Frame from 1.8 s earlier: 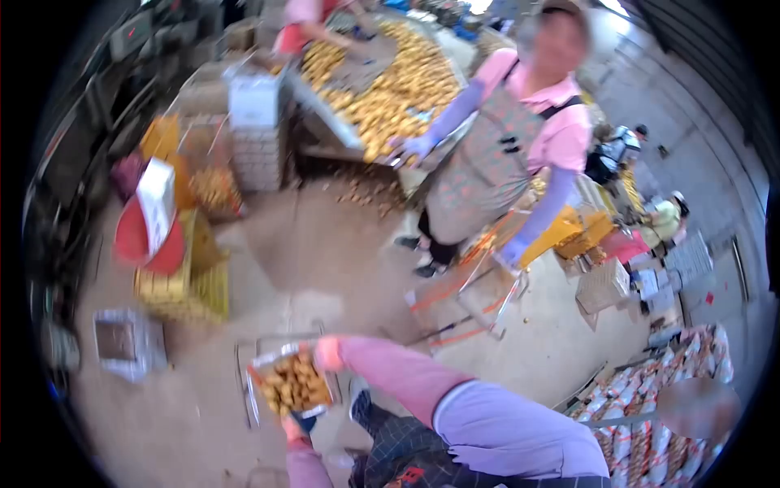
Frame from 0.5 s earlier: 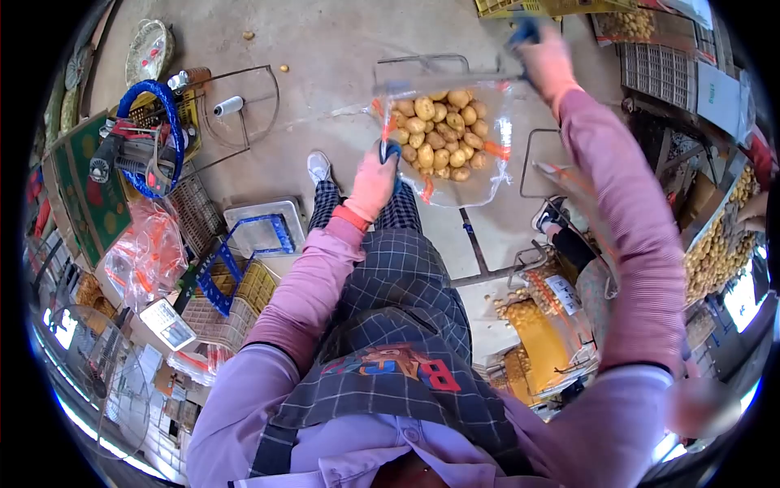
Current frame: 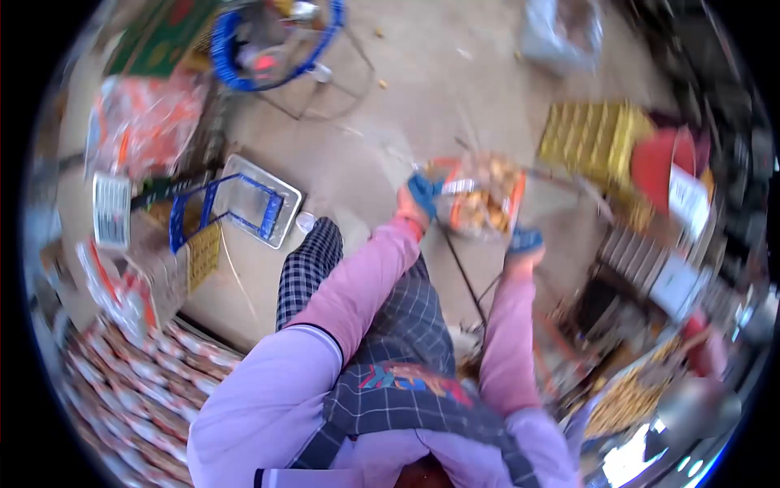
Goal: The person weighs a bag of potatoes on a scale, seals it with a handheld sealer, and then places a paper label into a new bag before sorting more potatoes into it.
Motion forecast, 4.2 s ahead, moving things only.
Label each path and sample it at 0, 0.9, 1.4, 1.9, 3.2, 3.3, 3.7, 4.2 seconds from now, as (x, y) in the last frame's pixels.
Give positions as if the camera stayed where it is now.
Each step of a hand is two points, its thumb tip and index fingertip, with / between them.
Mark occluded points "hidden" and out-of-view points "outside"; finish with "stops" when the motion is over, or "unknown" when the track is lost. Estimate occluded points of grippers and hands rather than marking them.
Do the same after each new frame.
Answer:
clear orange-striped bag full of potatoes: (479, 195) (214, 248) (202, 235) stops
new clear orange-striped plastic bag: hidden hidden (130, 125) (102, 239) (477, 302) (483, 302) (539, 243) (537, 209)
left hand: (419, 180)/(422, 184) (154, 326)/(158, 328) (129, 302)/(128, 298) (119, 349)/(92, 306) (430, 254)/(429, 235) (445, 252)/(443, 236) (540, 190)/(540, 171) (526, 184)/(515, 176)
right hand: (521, 231)/(522, 238) (163, 243)/(160, 250) (108, 120)/(112, 112) (83, 301)/(91, 277) (536, 302)/(542, 292) (544, 299)/(546, 288) (593, 244)/(593, 239) (574, 233)/(575, 229)

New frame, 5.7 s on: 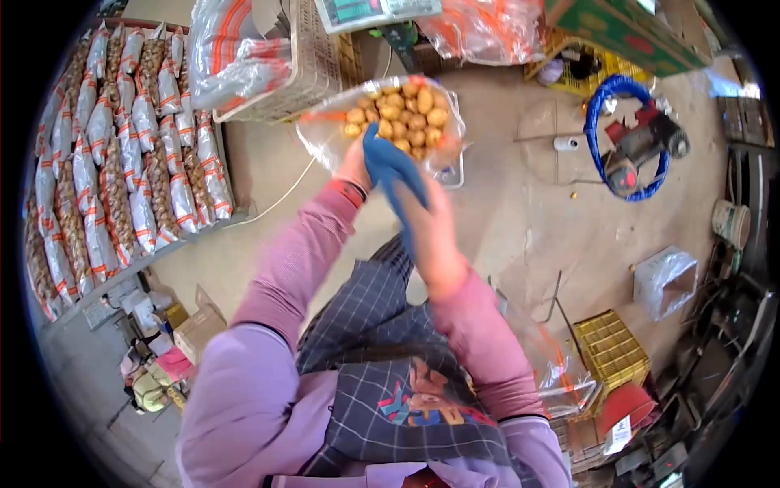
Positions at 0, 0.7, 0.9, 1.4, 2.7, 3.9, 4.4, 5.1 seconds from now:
handful of potatoes: hidden (386, 126) (380, 132) (405, 158) hidden hidden hidden hidden
handful of potatoes: hidden hidden hidden hidden hidden (381, 148) (580, 425) hidden
left hand: (366, 125)/(388, 129) (358, 107)/(385, 106) (364, 113)/(388, 116) (377, 154)/(402, 147) (331, 174)/(360, 158) (366, 140)/(395, 131) (577, 418)/(580, 414) (319, 198)/(334, 197)
right hand: (400, 191)/(408, 162) (402, 99)/(412, 98) (386, 112)/(403, 101) (395, 175)/(421, 152) (491, 296)/(489, 275) (373, 146)/(394, 114) (583, 437)/(594, 429) (521, 335)/(528, 319)

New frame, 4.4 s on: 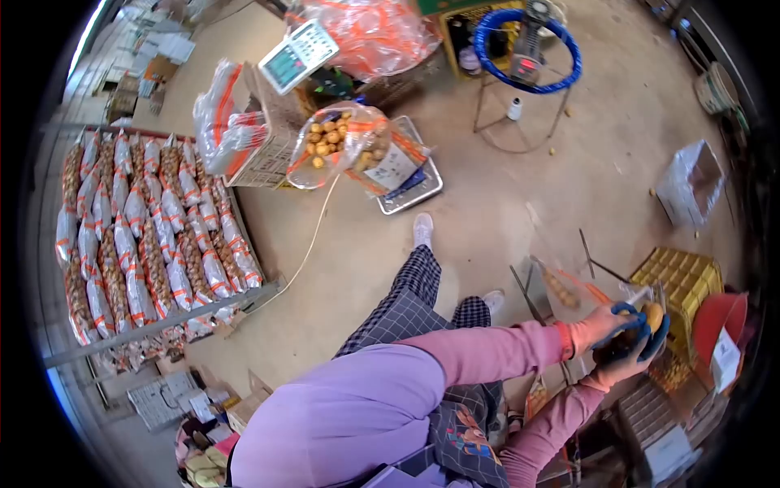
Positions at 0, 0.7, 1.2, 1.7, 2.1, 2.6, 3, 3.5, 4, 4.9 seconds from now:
new clear orange-striped plastic bag: (585, 299) (585, 299) (585, 299) (585, 299) (585, 299) (585, 299) (585, 299) (585, 299) (585, 299) (594, 316)
metal bag-holder stand: (579, 299) (579, 299) (579, 299) (579, 299) (579, 299) (579, 299) (579, 299) (579, 299) (579, 299) (591, 324)
handful of potatoes: hidden hidden hidden (328, 133) (319, 133) (630, 350) hidden hidden hidden hidden
handful of potatoes: hidden hidden hidden hidden hidden hidden hidden (330, 132) (316, 121) hidden
left hand: (636, 316)/(639, 314) (301, 205)/(315, 206) (260, 148)/(259, 144) (317, 126)/(332, 124) (309, 133)/(320, 127) (628, 343)/(633, 329) (459, 236)/(460, 220) (340, 141)/(341, 137) (323, 133)/(314, 117) (397, 256)/(406, 233)
right hand: (653, 327)/(666, 315) (467, 210)/(472, 197) (329, 89)/(341, 90) (322, 126)/(333, 120) (310, 127)/(317, 118) (635, 338)/(637, 324) (594, 377)/(602, 370) (312, 139)/(313, 128) (325, 113)/(325, 108) (586, 361)/(587, 361)

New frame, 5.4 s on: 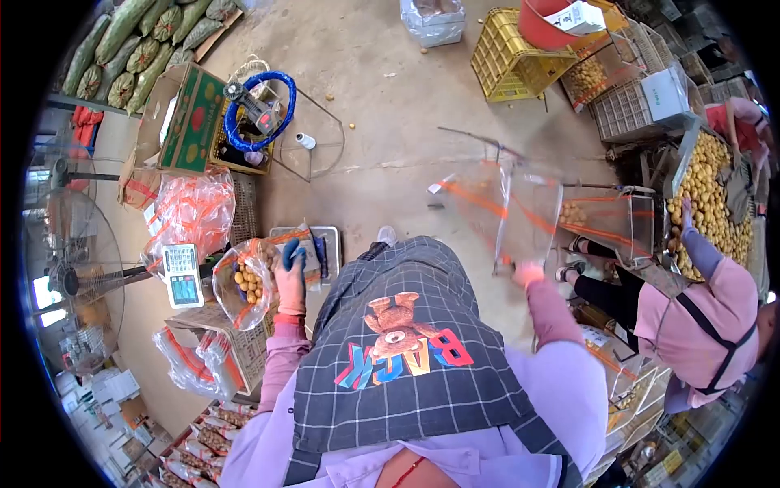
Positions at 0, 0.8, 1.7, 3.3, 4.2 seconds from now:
new clear orange-striped plastic bag: (497, 207) (584, 329) hidden hidden hidden
metal bag-holder stand: (500, 201) (557, 321) hidden hidden hidden
white paper label: hidden hidden (138, 151) (154, 190) (202, 261)
left hand: (299, 255)/(295, 242) (357, 260)/(348, 250) (248, 239)/(245, 234) (246, 321)/(246, 318) (203, 281)/(187, 283)
right hand: (514, 270)/(516, 265) (564, 307)/(562, 309) (212, 145)/(216, 145) (166, 210)/(165, 208) (243, 110)/(250, 95)

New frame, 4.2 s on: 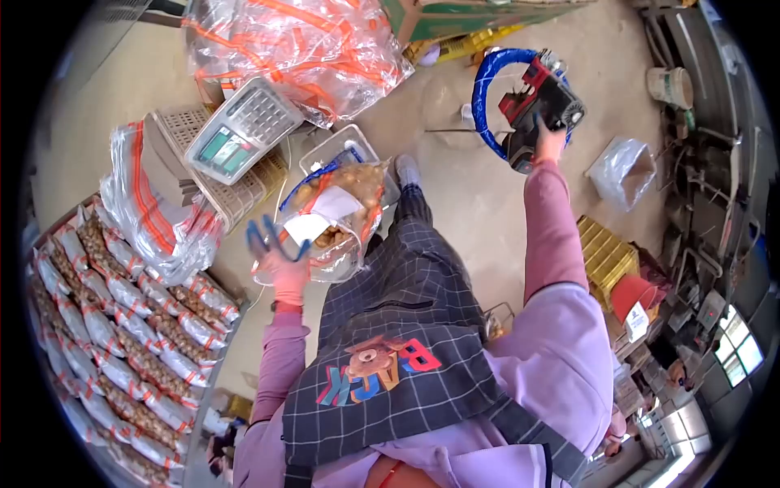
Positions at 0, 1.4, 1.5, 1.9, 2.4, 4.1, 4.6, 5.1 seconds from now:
clear orange-striped bag full of potatoes: (329, 220) (316, 222) (311, 223) (298, 242) (271, 279) hidden (285, 289) (221, 421)
red and black handheld bag sealer: (540, 110) (386, 175) (386, 169) (364, 193) (326, 224) hidden (538, 120) (538, 120)
white paper label: (324, 213) (333, 204) (324, 212) (324, 212) (313, 226) hidden (341, 223) (228, 339)
left hand: (303, 241)/(271, 217) (308, 236)/(301, 221) (280, 257)/(273, 242) (291, 282)/(288, 268) (278, 292)/(279, 290) unknown
right hand: (539, 117)/(558, 117) (374, 203)/(380, 185) (369, 201)/(377, 183) (341, 226)/(351, 201) (309, 263)/(310, 251) unknown

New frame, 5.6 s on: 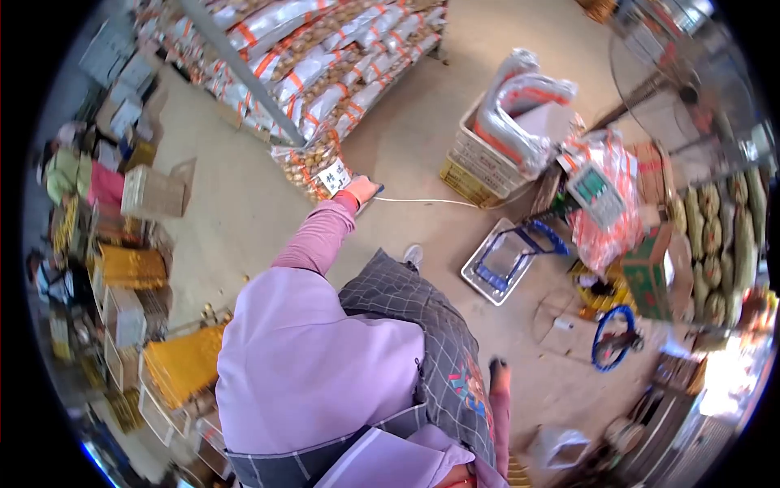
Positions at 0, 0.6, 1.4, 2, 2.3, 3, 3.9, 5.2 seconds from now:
left hand: (378, 186)/(369, 179) (361, 174)/(344, 150) (315, 116)/(299, 86) (548, 337)/(556, 327) (497, 461)/(501, 461) outside (468, 470)/(476, 471) (460, 452)/(461, 451)
right hand: (493, 359)/(489, 362) (428, 427)/(421, 428) (455, 380)/(446, 384) (455, 430)/(448, 423) (368, 434)/(367, 426) outside (447, 486)/(449, 483) outside/(447, 485)

